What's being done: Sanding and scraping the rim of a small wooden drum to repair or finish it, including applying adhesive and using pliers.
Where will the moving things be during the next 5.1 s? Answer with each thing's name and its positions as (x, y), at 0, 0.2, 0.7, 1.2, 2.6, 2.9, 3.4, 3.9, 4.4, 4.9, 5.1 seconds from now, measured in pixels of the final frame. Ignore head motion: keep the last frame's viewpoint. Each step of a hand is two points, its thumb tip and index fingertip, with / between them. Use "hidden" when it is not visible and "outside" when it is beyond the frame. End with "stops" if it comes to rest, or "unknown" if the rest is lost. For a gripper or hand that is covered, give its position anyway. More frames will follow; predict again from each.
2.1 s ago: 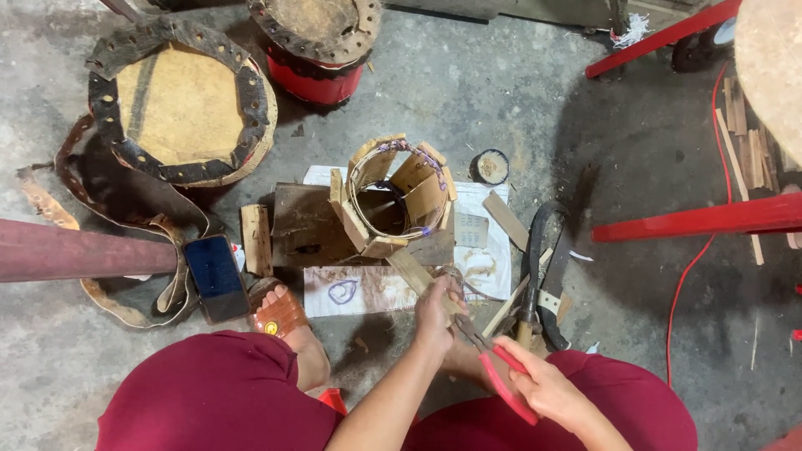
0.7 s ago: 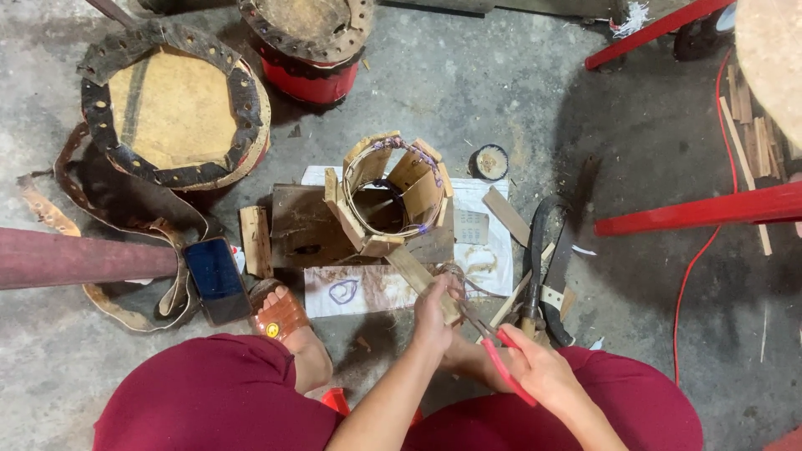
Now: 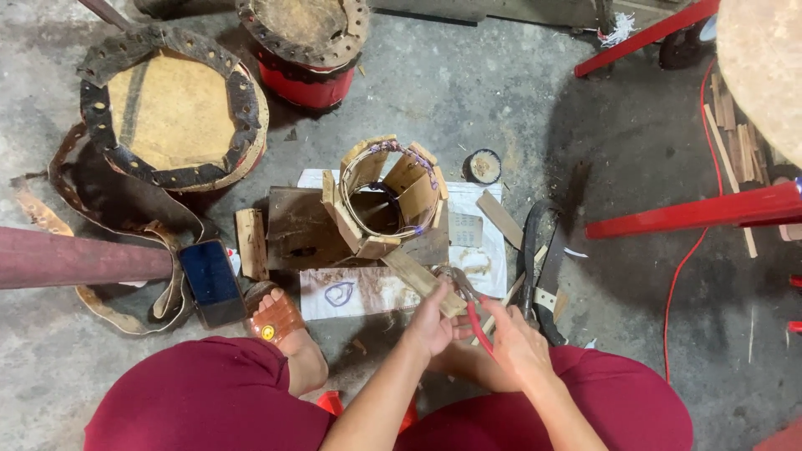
red-handled pliers: (474, 304) (472, 303) (503, 337) (498, 341) (475, 357) (468, 351) (467, 347) (483, 331) (481, 338) stops
left hand: (441, 279)/(458, 280) (451, 282)/(451, 273) (451, 279)/(468, 277) (455, 281)/(470, 277) (467, 349)/(472, 330) (461, 342)/(468, 338) (466, 328)/(453, 308) (424, 280)/(443, 270) (435, 269)/(448, 270) (443, 276)/(449, 274) (442, 277)/(445, 269)
right hand: (495, 335)/(485, 303) (465, 347)/(482, 324) (513, 389)/(517, 377) (521, 357)/(531, 391) (505, 383)/(499, 354) (505, 367)/(494, 342) (465, 387)/(479, 325) (496, 369)/(491, 308) (495, 370)/(491, 325) (507, 378)/(496, 325) (499, 383)/(494, 333)

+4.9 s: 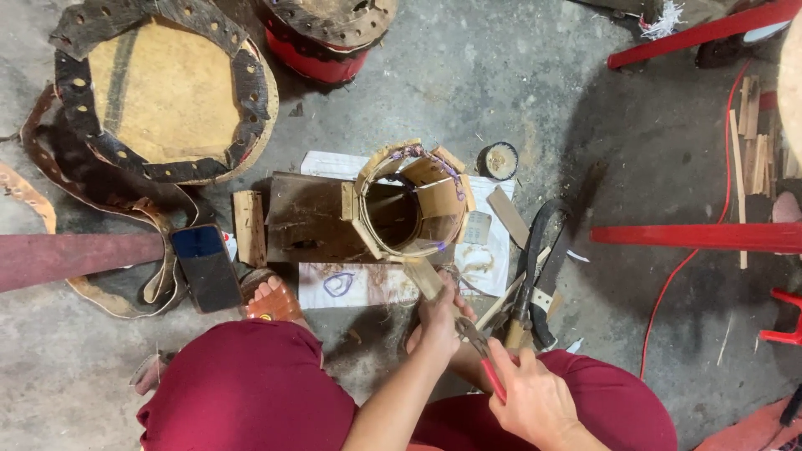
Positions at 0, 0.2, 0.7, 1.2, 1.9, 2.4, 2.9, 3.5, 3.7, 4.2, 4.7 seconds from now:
red-handled pliers: (484, 355) (482, 355) (481, 360) (477, 359) (471, 363) (469, 359) (468, 362) (538, 318) (501, 259) (490, 268) (490, 268)
wooden stave drum frame: (409, 202) (409, 202) (409, 202) (409, 202) (409, 202) (409, 202) (409, 202) (409, 202) (409, 202) (448, 144) (444, 151)
wooden slat: (429, 283) (425, 281) (425, 273) (420, 270) (428, 264) (426, 264) (420, 261) (391, 259) (384, 245) (359, 256) (379, 262)
left hand: (448, 279)/(453, 278) (446, 281)/(450, 271) (448, 287)/(454, 285) (445, 284)/(445, 270) (453, 290)/(455, 283) (446, 292)/(449, 282) (442, 291)/(445, 286) (404, 275)/(408, 286) (398, 261)/(398, 264) (364, 284)/(370, 283) (378, 285)/(363, 261)
right hand: (502, 392)/(496, 339) (494, 397)/(493, 344) (483, 390)/(486, 351) (477, 392)/(483, 345) (472, 404)/(481, 358) (469, 384)/(469, 357) (468, 383)/(464, 358) (528, 348)/(524, 308) (490, 283)/(492, 251) (446, 117)/(443, 73) (434, 128)/(423, 109)

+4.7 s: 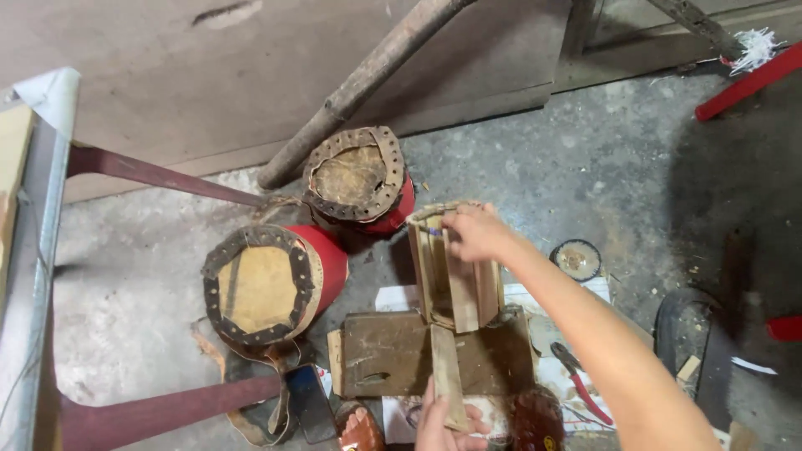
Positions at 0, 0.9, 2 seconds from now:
wooden stave drum frame: (455, 267) (460, 342) (441, 358)
wooden slat: (447, 373) (422, 367) hidden
left hand: (441, 399)/(436, 373) (432, 386)/(419, 368) (388, 335)/(393, 323)
right hand: (456, 244)/(447, 230) (472, 421)/(438, 398) (500, 346)/(487, 305)

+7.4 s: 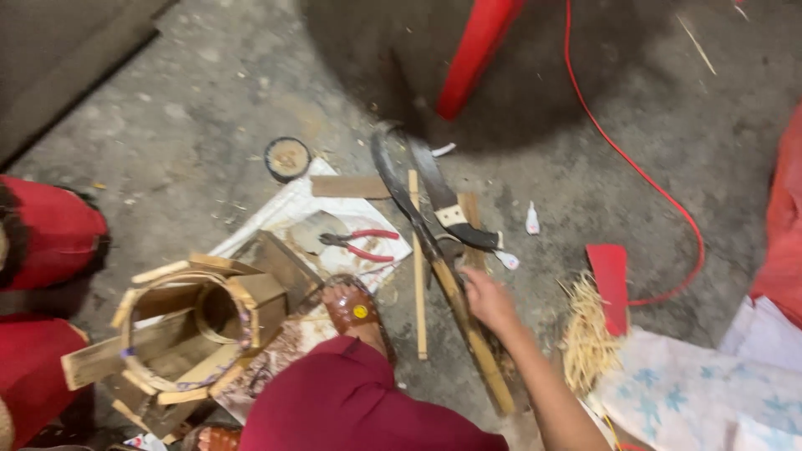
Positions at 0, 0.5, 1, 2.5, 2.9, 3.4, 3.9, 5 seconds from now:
purple plastic string: hidden hidden (410, 251) outside outside outside outside (202, 442)
right hand: (471, 288)/(460, 270) (397, 282)/(393, 279) (413, 252)/(412, 259) outside outside outside (208, 434)/outside (259, 282)/(231, 297)

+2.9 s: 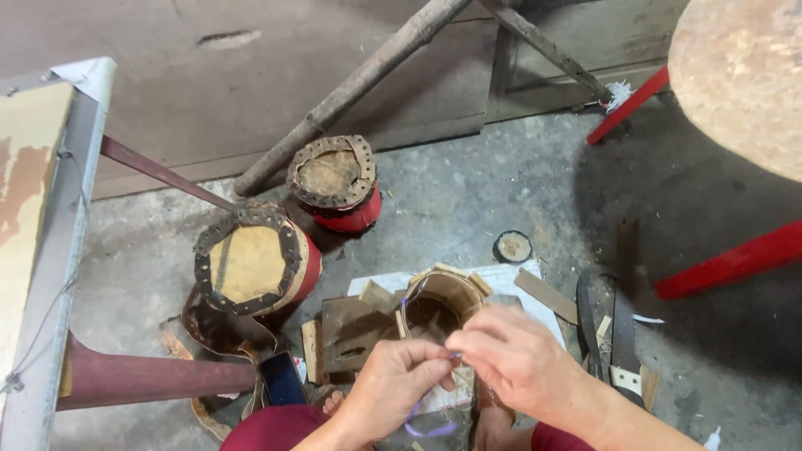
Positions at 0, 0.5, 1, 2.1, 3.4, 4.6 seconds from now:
purple plastic string: (432, 388) (440, 376) (459, 337) (469, 327) (438, 302) (446, 330)
left hand: (445, 365)/(455, 372) (443, 368)/(452, 361) (426, 357)/(430, 351) (414, 376)/(420, 385) (458, 344)/(456, 336) (441, 333)/(449, 334)
right hand: (467, 355)/(453, 341) (480, 337)/(475, 338) (504, 321)/(498, 330) (548, 279)/(538, 276) (463, 337)/(461, 339) (457, 341)/(441, 321)

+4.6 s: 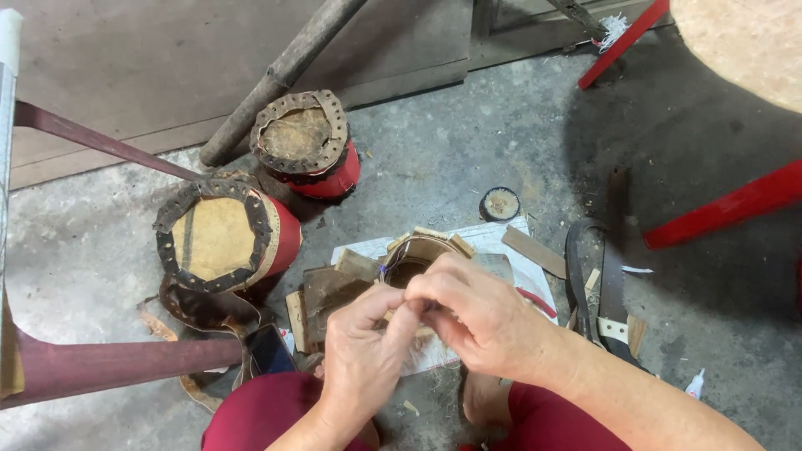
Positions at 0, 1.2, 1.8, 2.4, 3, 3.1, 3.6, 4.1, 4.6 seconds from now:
purple plastic string: (420, 304) (404, 287) (409, 289) (409, 312) (410, 337) (412, 328) (408, 341) (422, 321) (438, 312)
left hand: (416, 308)/(425, 308) (418, 300)/(416, 283) (402, 299)/(410, 299) (391, 330)/(399, 336) (397, 350)/(403, 349) (396, 358)/(403, 356) (412, 330)/(417, 330) (415, 336)/(420, 335) (412, 338)/(419, 334)
right hand: (432, 316)/(412, 297) (430, 296)/(421, 288) (426, 297)/(420, 292) (431, 294)/(426, 303) (433, 341)/(440, 346) (441, 348)/(453, 352) (427, 329)/(416, 326) (430, 319)/(423, 310) (428, 328)/(421, 327)

